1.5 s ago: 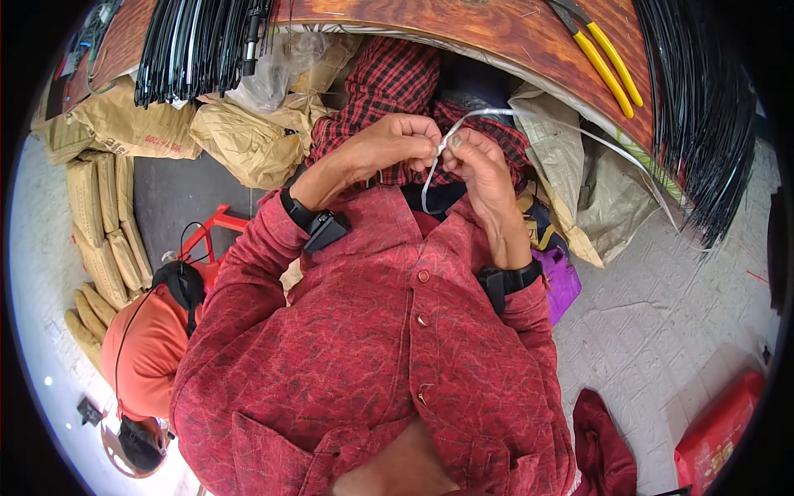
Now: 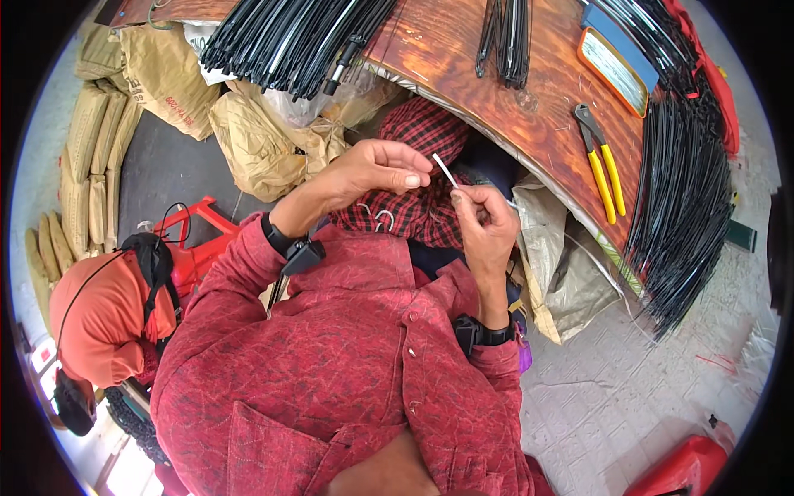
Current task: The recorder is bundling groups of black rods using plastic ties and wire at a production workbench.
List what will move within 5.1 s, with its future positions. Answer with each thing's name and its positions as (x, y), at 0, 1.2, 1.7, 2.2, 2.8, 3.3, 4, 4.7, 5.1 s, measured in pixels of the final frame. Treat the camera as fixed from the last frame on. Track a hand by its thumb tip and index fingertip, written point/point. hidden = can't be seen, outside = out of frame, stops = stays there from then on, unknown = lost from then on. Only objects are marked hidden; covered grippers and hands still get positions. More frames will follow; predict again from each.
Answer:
white plastic tie strip: (449, 176) (500, 200) (503, 197) (509, 205) (520, 212) stops
left hand: (419, 179)/(428, 169) (441, 184)/(445, 186) (439, 187)/(436, 190) (437, 204)/(429, 200) (436, 210)/(428, 208) (437, 212)/(430, 211) (447, 204)/(443, 202) stops
right hand: (455, 196)/(458, 192) (455, 195)/(446, 198) (450, 195)/(443, 193) (449, 192)/(449, 185) (450, 199)/(442, 192) (449, 196)/(446, 195) (456, 190)/(454, 190) stops

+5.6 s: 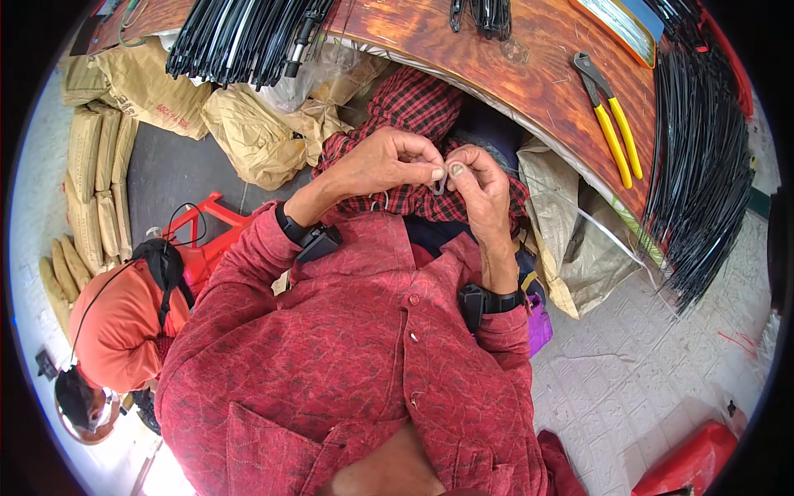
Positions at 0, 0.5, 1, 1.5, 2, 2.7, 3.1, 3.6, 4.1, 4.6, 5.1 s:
white plastic tie strip: (521, 179) (522, 176) (521, 177) (521, 176) (527, 181) (498, 183) (489, 205) (461, 194) (450, 157) (225, 140) (359, 152)
left hand: (440, 175)/(441, 176) (440, 165)/(439, 171) (443, 165)/(438, 169) (438, 161)/(438, 166) (433, 147)/(432, 154) (289, 108)/(303, 102) (246, 125)/(250, 122) (385, 165)/(396, 146) (357, 128)/(369, 131) (223, 134)/(229, 135) (355, 153)/(356, 166)
right hand: (454, 163)/(448, 164) (454, 158)/(448, 160) (451, 156)/(446, 159) (450, 163)/(446, 159) (459, 160)/(454, 160) (619, 276)/(630, 272) (661, 341)/(659, 333) (601, 265)/(603, 260) (540, 243)/(534, 241) (633, 319)/(625, 319) (628, 308)/(620, 303)

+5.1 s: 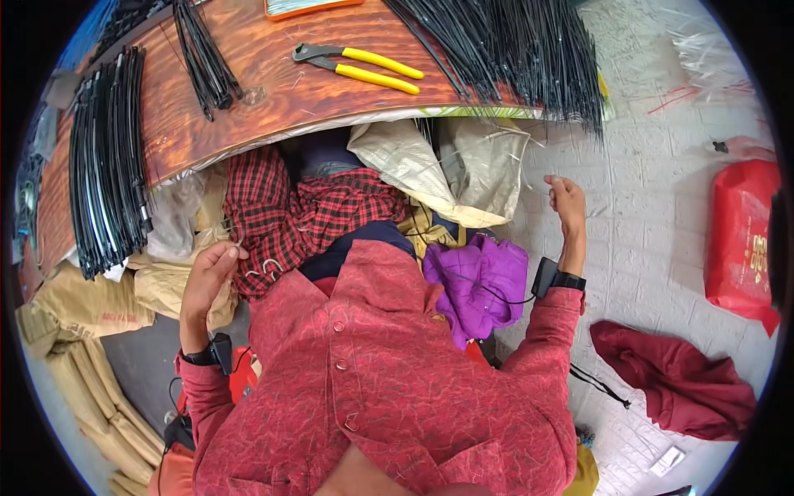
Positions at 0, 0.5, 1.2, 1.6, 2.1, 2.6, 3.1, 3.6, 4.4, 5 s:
white plastic tie strip: (239, 244) (238, 174) (76, 187) hidden (109, 128) (114, 130) (120, 139) (198, 224) (213, 231) (204, 249)
bundle of black rods: (108, 161) (108, 161) (108, 161) (108, 161) (108, 161) (111, 165) (123, 168) (183, 220) (198, 227) (183, 247)
left hand: (236, 247)/(245, 256) (242, 191)/(259, 200) (36, 251)/(42, 218) unknown
right hand: (555, 178)/(546, 181) (469, 182)/(458, 177) (114, 116)/(98, 139) unknown

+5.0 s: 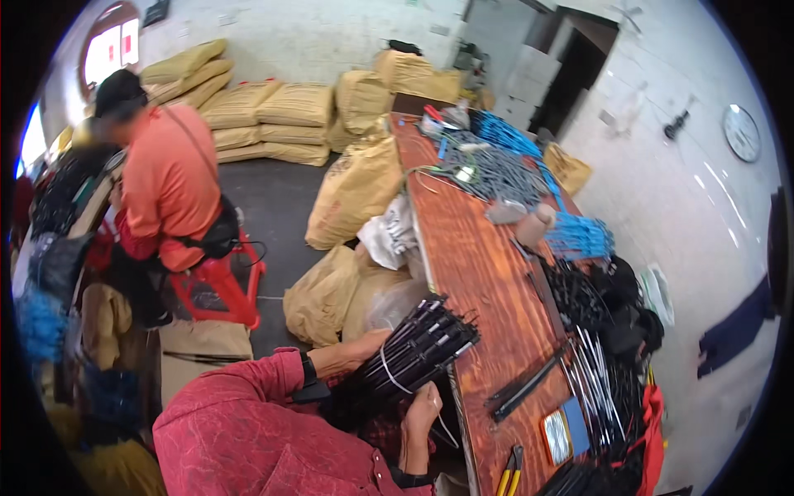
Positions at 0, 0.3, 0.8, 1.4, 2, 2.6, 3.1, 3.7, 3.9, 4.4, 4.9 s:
white plastic tie strip: (390, 372) (360, 385) (382, 396) (387, 408) (390, 397) (384, 381) stops
bundle of black rods: (399, 362) (382, 338) (345, 347) (328, 387) (337, 402) (330, 406) (340, 402) (338, 400) stops
thin black folding rib: hidden hidden hidden hidden hidden hidden hidden (441, 437) (423, 430) (507, 446) (638, 449)
left hand: (402, 331)/(414, 342) (367, 316)/(382, 316) (350, 326)/(362, 330) (354, 337)/(350, 353) (380, 356)/(371, 370) (381, 362)/(367, 374) (382, 363)/(367, 371) stops
right hand: (426, 380)/(416, 379) (407, 367)/(402, 364) (378, 381)/(380, 373) (374, 404)/(372, 401) (380, 391)/(375, 390) (366, 387)/(362, 389) (391, 448)/(394, 433) (472, 452)/(471, 450) (412, 427)/(427, 419) (589, 458)/(574, 467) (652, 441)/(641, 437)

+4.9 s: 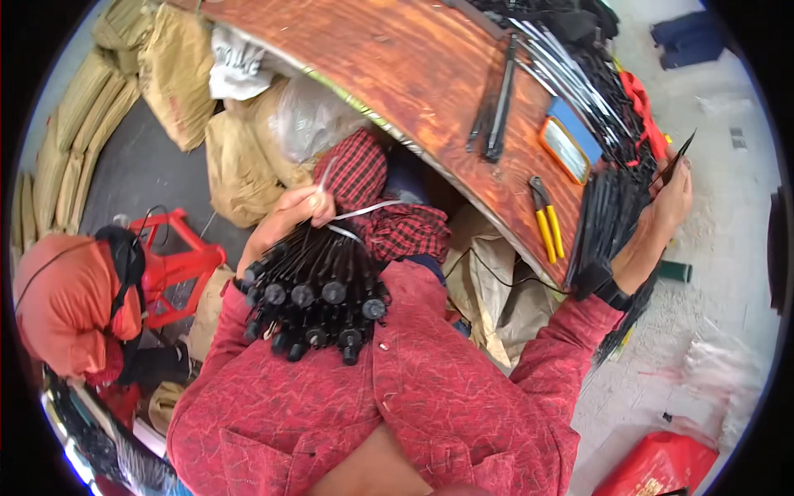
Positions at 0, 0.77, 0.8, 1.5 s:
white plastic tie strip: (345, 216) (345, 220) (344, 217) (346, 195)
bundle of black rods: (316, 285) (329, 293) (327, 292) (332, 298)
left hand: (320, 196)/(315, 217) (330, 197)/(327, 219) (329, 196)/(328, 217) (341, 200)/(340, 218)
right hand: (684, 160)/(668, 152) (372, 222)/(361, 207) (373, 219)/(364, 206) (340, 157)/(339, 157)

